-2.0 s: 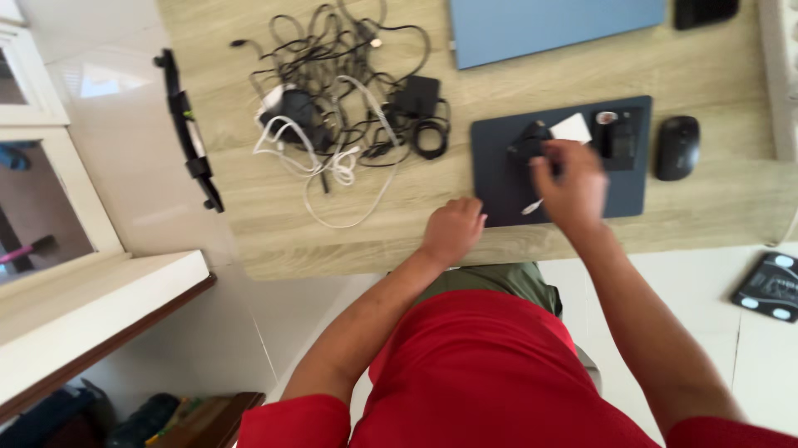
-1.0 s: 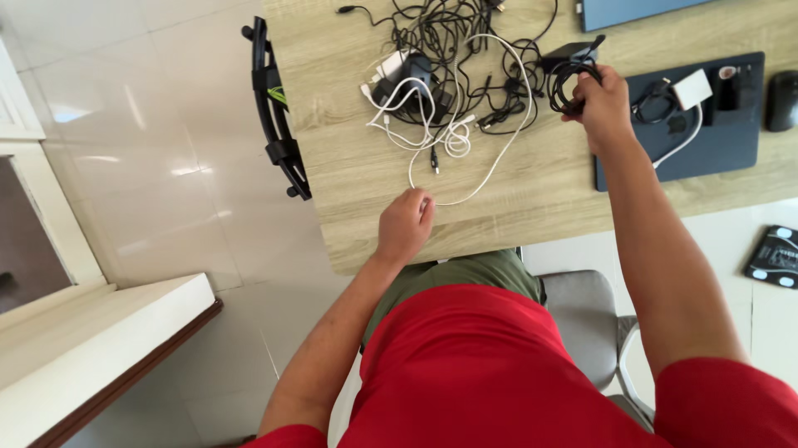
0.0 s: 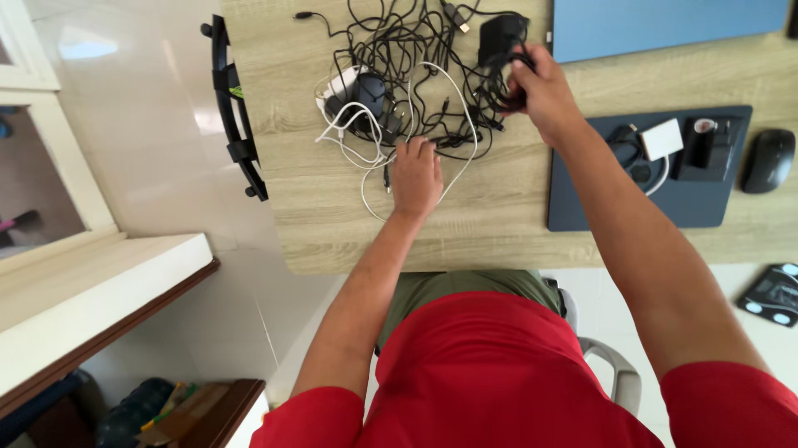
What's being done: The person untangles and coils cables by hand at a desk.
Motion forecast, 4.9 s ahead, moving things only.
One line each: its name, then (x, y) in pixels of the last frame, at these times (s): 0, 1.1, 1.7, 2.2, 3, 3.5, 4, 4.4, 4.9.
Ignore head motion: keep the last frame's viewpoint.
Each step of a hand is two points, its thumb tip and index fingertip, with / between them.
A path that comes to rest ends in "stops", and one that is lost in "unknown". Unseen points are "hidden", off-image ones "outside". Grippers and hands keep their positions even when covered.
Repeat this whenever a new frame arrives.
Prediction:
black power adapter with coiled cord: (501, 52) (509, 90) stops
white braided cable: (459, 165) (443, 209) (402, 207) (365, 207) (327, 255) (319, 233) (305, 250) (325, 271) (330, 261)
left hand: (439, 159)/(434, 146) (390, 190)/(392, 178) (289, 212)/(298, 218) (280, 208)/(302, 225) (281, 245)/(300, 263) (207, 227)/(241, 253) (266, 230)/(287, 267) (255, 262)/(280, 281) (279, 255)/(278, 256)
right hand: (515, 64)/(512, 54) (447, 195)/(449, 162) (417, 202)/(420, 194) (358, 223)/(356, 206) (285, 259)/(292, 251) (308, 249)/(318, 242) (266, 270)/(256, 249) (307, 244)/(303, 248) (298, 253)/(297, 245)

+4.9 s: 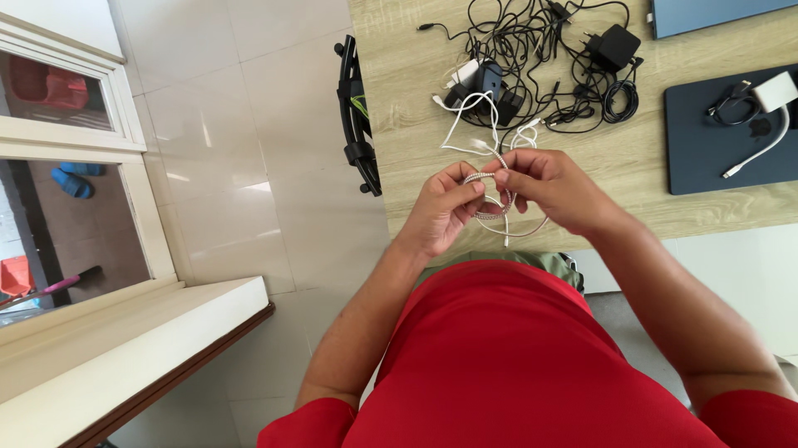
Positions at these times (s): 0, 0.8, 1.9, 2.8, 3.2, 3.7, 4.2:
white braided cable: (501, 202) (492, 195) (500, 190) (492, 181) (500, 171) (499, 185) (493, 173)
left hand: (480, 180)/(477, 183) (487, 178)/(491, 162) (492, 192)/(490, 197) (470, 167)/(467, 183) (487, 175)/(476, 187) (490, 172)/(476, 180) (484, 167)/(474, 176)
right hand: (499, 176)/(486, 177) (494, 169)/(501, 154) (504, 163)/(496, 158) (514, 160)/(516, 144) (510, 161)/(508, 134) (505, 168)/(503, 168) (498, 172)/(508, 151)

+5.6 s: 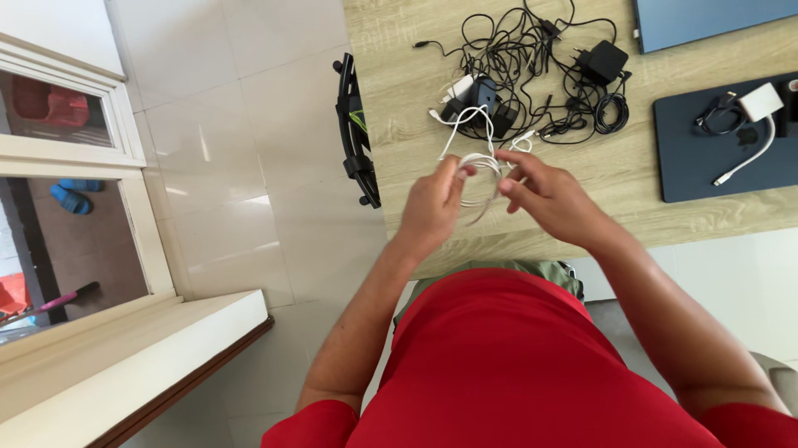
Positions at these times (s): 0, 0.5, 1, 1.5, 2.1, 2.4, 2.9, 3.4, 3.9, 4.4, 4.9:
white braided cable: (479, 182) (481, 182) (482, 171) (479, 178) (479, 195) (464, 204) (496, 207) (499, 209) (490, 193) (482, 187) (486, 187)
left hand: (463, 174)/(468, 174) (461, 187)/(472, 167) (464, 171)/(469, 186) (459, 170)/(474, 181) (474, 182)/(465, 197) (457, 185)/(463, 199) (477, 184)/(488, 199) (492, 192)/(479, 193) (482, 184)/(472, 187) (467, 174)/(460, 179) (471, 176)/(463, 179)
right hand: (498, 189)/(495, 184) (499, 180)/(502, 201) (494, 175)/(500, 188) (492, 179)/(495, 176) (491, 209)/(503, 206) (546, 171)/(536, 167) (497, 184)/(491, 179) (494, 180)/(497, 188) (500, 190)/(511, 156) (513, 170)/(501, 163) (501, 190)/(486, 190)

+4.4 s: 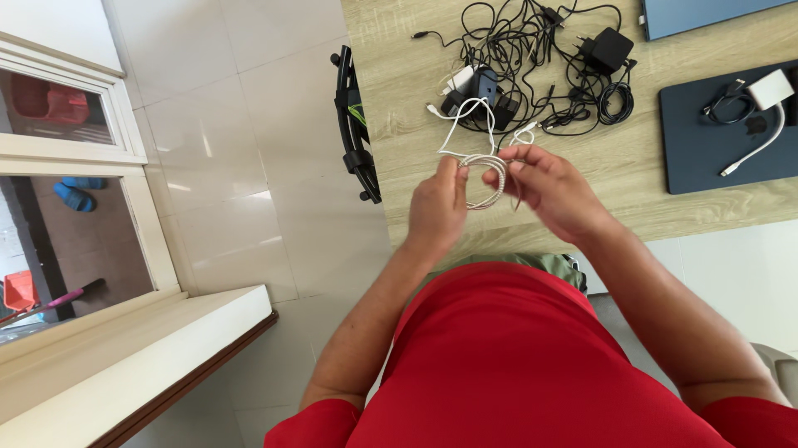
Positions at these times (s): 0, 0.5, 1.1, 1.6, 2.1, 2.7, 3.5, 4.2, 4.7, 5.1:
white braided cable: (483, 180) (487, 181) (470, 169) (452, 158) (480, 170) (466, 169) (487, 196) (496, 205) (494, 194) (491, 182)
left hand: (467, 168)/(460, 173) (471, 170)/(463, 173) (451, 159)/(449, 171) (437, 149)/(431, 156) (465, 166)/(459, 169) (451, 163)/(458, 170) (486, 183)/(477, 190) (492, 187)/(488, 196) (485, 174)/(485, 185) (474, 168)/(482, 180)
right hand: (515, 163)/(502, 156) (502, 183)/(487, 184) (578, 173)/(561, 154) (499, 212)/(495, 216) (481, 184)/(485, 188) (476, 188)/(489, 166) (495, 206)/(505, 197) (500, 172)/(498, 162) (495, 195)/(495, 160) (531, 154)/(497, 150)

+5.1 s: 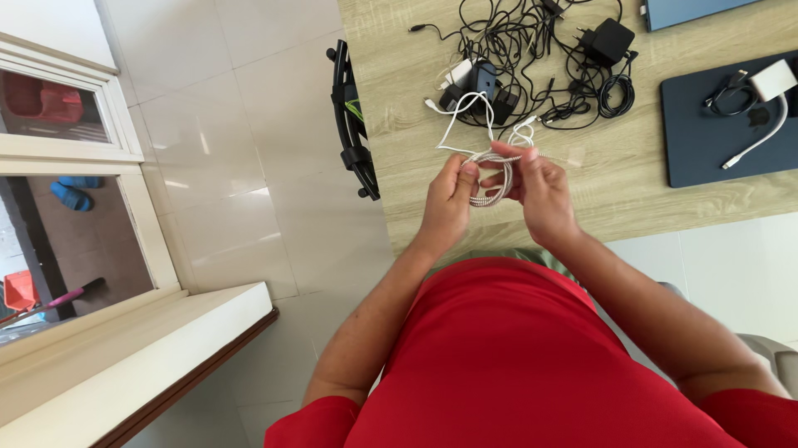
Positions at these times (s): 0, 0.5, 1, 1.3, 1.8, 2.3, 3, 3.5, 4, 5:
white braided cable: (489, 178) (473, 174) (480, 170) (489, 162) (494, 164) (495, 173) (503, 185) (515, 53) outside outside
smooth white USB cable: (476, 123) (476, 123) (476, 123) (476, 123) (476, 123) (476, 123) (476, 123) (497, 146) (497, 121) (460, 117)
left hand: (471, 164)/(479, 176) (456, 159)/(465, 175) (467, 161)/(478, 162) (467, 175)/(474, 175) (473, 181)/(479, 183) (475, 191)/(482, 185) (482, 190)/(494, 183) (468, 183)/(469, 176) (472, 164)/(468, 158) (425, 140)/(427, 142)
right hand: (528, 150)/(495, 145) (518, 167)/(517, 168) (505, 172)/(491, 173) (518, 163)/(504, 164) (526, 163)/(508, 164) (528, 166)/(509, 169) (524, 187)/(518, 171) (535, 72)/(538, 60) outside (525, 152)/(523, 142)

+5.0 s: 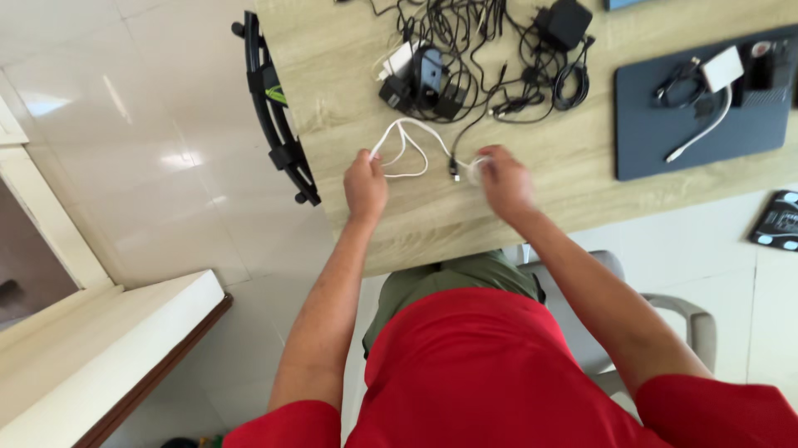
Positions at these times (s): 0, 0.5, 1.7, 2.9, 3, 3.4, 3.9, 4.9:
white braided cable: (350, 4) (323, 15) stops
smooth white USB cable: (411, 149) (439, 190) (458, 158) (444, 225) (436, 247) (467, 198) (405, 231) (423, 289)
left hand: (374, 155)/(377, 156) (442, 208)/(446, 201) (267, 214)/(278, 220) (404, 236)/(421, 247) (420, 244)/(435, 258) (373, 250)/(377, 280) (389, 218)/(427, 246) (418, 266)/(452, 286)
right hand: (485, 165)/(483, 153) (466, 207)/(464, 176) (622, 145)/(604, 168) (492, 233)/(510, 168) (443, 258)/(438, 203) (534, 139)/(532, 141) (426, 226)/(403, 194) (437, 290)/(427, 264)

